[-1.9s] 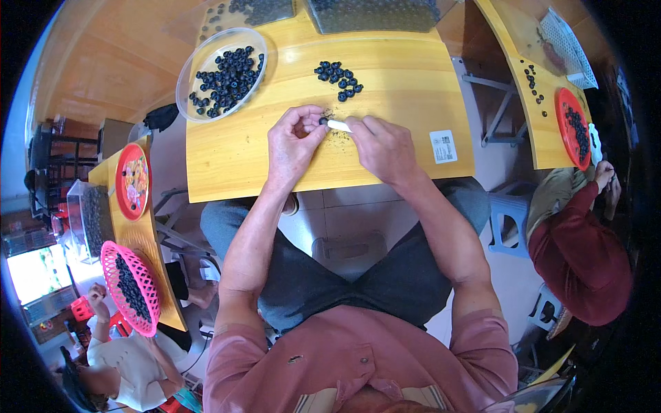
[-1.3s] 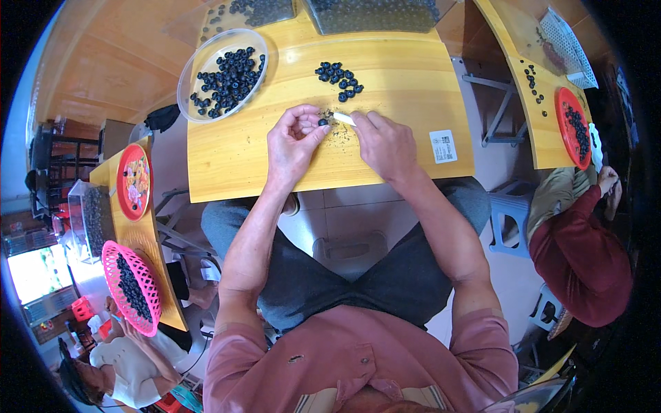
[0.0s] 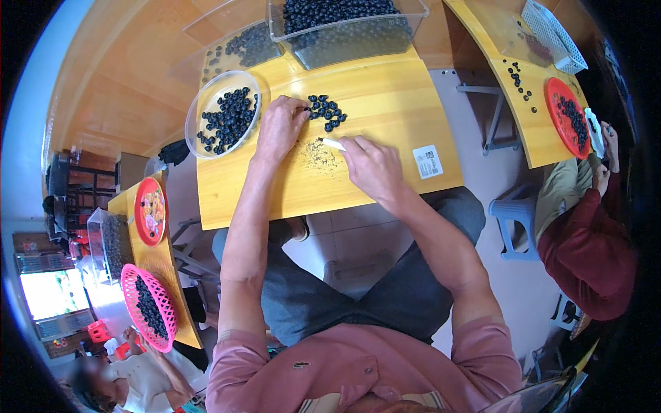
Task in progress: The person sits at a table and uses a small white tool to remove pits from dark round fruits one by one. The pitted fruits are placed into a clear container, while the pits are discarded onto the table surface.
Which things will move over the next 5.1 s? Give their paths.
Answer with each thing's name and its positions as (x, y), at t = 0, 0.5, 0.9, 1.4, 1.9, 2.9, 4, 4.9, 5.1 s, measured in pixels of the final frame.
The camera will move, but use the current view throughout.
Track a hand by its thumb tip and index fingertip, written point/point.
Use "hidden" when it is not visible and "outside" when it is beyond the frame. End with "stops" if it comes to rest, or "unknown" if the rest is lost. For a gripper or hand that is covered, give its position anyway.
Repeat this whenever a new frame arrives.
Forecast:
dark round fruit: (308, 108) (306, 131) (309, 148) (314, 150) (313, 151) (307, 152) (312, 150) (304, 148) hidden
left hand: (306, 114)/(304, 105) (310, 136)/(305, 128) (314, 154)/(307, 141) (318, 155)/(311, 140) (318, 156)/(309, 139) (316, 156)/(309, 149) (316, 155)/(309, 141) (304, 153)/(299, 142) (244, 134)/(239, 125)

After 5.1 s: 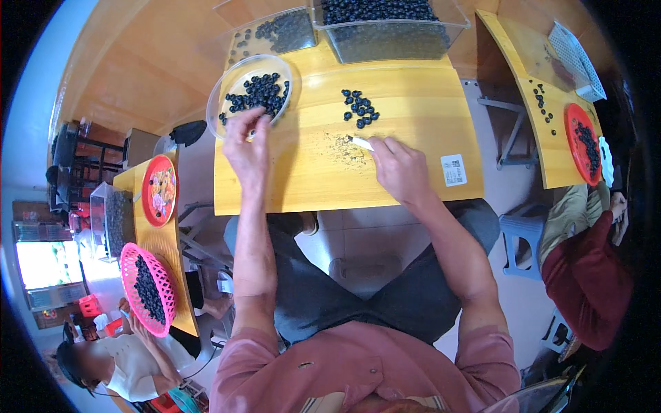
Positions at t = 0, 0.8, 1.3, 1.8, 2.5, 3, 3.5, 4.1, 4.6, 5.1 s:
small white pitting tool: (362, 144) (368, 136) (359, 147) (356, 150) (362, 143) (363, 145) (386, 129) (377, 130) (374, 137) (357, 151)
dark round fruit: (348, 116) (338, 121) (338, 144) (341, 145) (342, 147) (333, 144) (331, 138) (329, 131) (332, 146) (337, 145)
left hand: (272, 121)/(267, 111) (341, 127)/(336, 116) (341, 149)/(335, 136) (343, 150)/(339, 135) (344, 152)/(336, 135) (331, 147)/(329, 139) (349, 128)/(346, 115) (329, 137)/(331, 128) (333, 151)/(333, 141) (339, 151)/(336, 139)
right hand: (378, 154)/(373, 142) (375, 147)/(376, 137) (373, 156)/(370, 146) (372, 159)/(368, 150) (377, 154)/(373, 143) (377, 154)/(374, 145) (387, 137)/(387, 127) (381, 140)/(382, 129) (379, 148)/(378, 135) (372, 160)/(368, 150)

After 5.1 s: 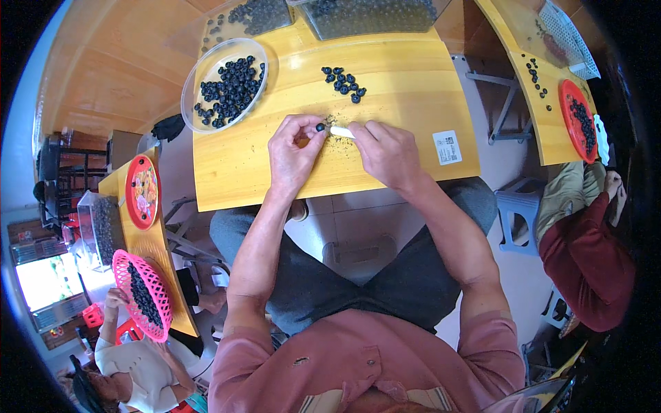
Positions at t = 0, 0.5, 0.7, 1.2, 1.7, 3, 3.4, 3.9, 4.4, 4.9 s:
small white pitting tool: (342, 132) (342, 133) (340, 134) (339, 134) (347, 125) (348, 118) (348, 123) (341, 130) (341, 129) (345, 123)
dark round fruit: (326, 70) (326, 70) (326, 70) (326, 70) (326, 70) (314, 104) (319, 124) stops
left hand: (323, 133)/(319, 121) (326, 134)/(322, 118) (326, 137)/(322, 116) (327, 138)/(322, 117) (326, 136)/(322, 124) (316, 109)/(310, 103) (323, 130)/(319, 117) (328, 132)/(323, 114) (328, 133)/(320, 115) (325, 133)/(316, 113)
right hand: (359, 141)/(355, 130) (359, 142)/(354, 131) (358, 142)/(354, 133) (359, 142)/(354, 132) (365, 135)/(359, 122) (359, 129)/(359, 116) (360, 133)/(357, 122) (356, 138)/(354, 127) (356, 137)/(353, 126) (363, 134)/(359, 123)

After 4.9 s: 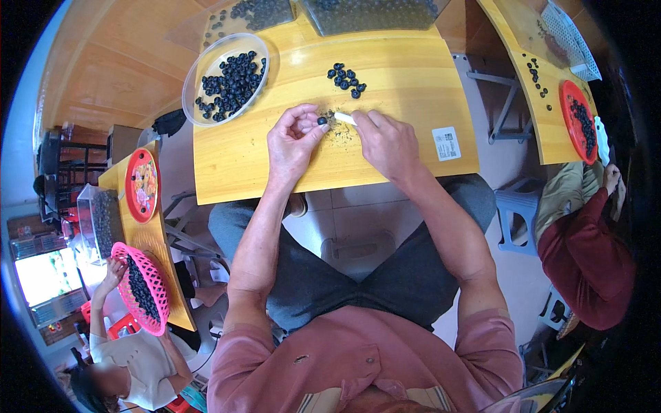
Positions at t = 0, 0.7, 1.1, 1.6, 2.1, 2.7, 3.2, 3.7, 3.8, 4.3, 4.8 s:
dark round fruit: (332, 73) (332, 73) (332, 73) (332, 73) (332, 73) (332, 73) (332, 73) (332, 73) (332, 73) (326, 72) (311, 113)
left hand: (325, 128)/(316, 108) (324, 127)/(316, 115) (321, 123)/(317, 112) (323, 124)/(315, 111) (328, 128)/(318, 111) (326, 128)/(314, 113) (327, 129)/(318, 114) (248, 97)/(240, 85) (251, 85)/(243, 70) (327, 79)/(322, 68) (315, 117)/(311, 108)

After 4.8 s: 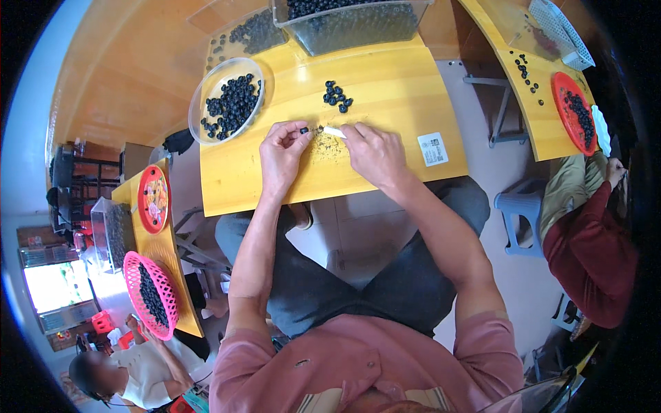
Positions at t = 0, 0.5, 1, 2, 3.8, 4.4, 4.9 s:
dark round fruit: (304, 130) (312, 135) (315, 137) (312, 137) (316, 137) (283, 128) (313, 138)
left hand: (308, 133)/(305, 125) (317, 140)/(311, 130) (320, 142)/(312, 128) (316, 141)/(314, 133) (320, 143)/(311, 127) (289, 136)/(284, 129) (315, 144)/(307, 132)

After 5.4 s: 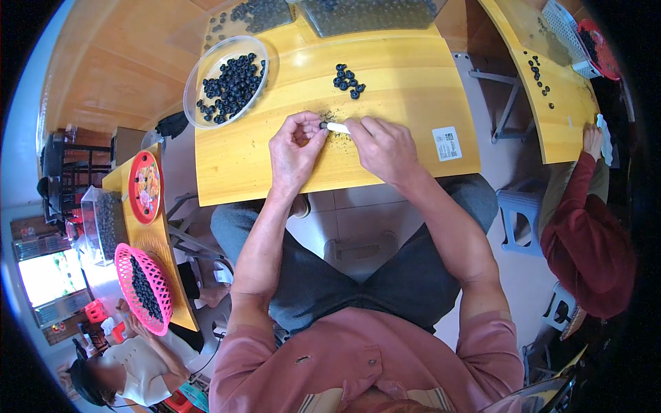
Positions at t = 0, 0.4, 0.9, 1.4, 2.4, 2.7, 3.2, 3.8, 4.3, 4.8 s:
small white pitting tool: (339, 128) (344, 122) (344, 118) (347, 114) (337, 118) (334, 120) (336, 120) (336, 119) (340, 119) (343, 118)
dark round fruit: (341, 67) (341, 67) (341, 67) (341, 67) (341, 67) (341, 67) (339, 69) (321, 75) (294, 101) (317, 120)
left hand: (324, 133)/(316, 116) (314, 131)/(312, 120) (335, 171)/(331, 170) unknown

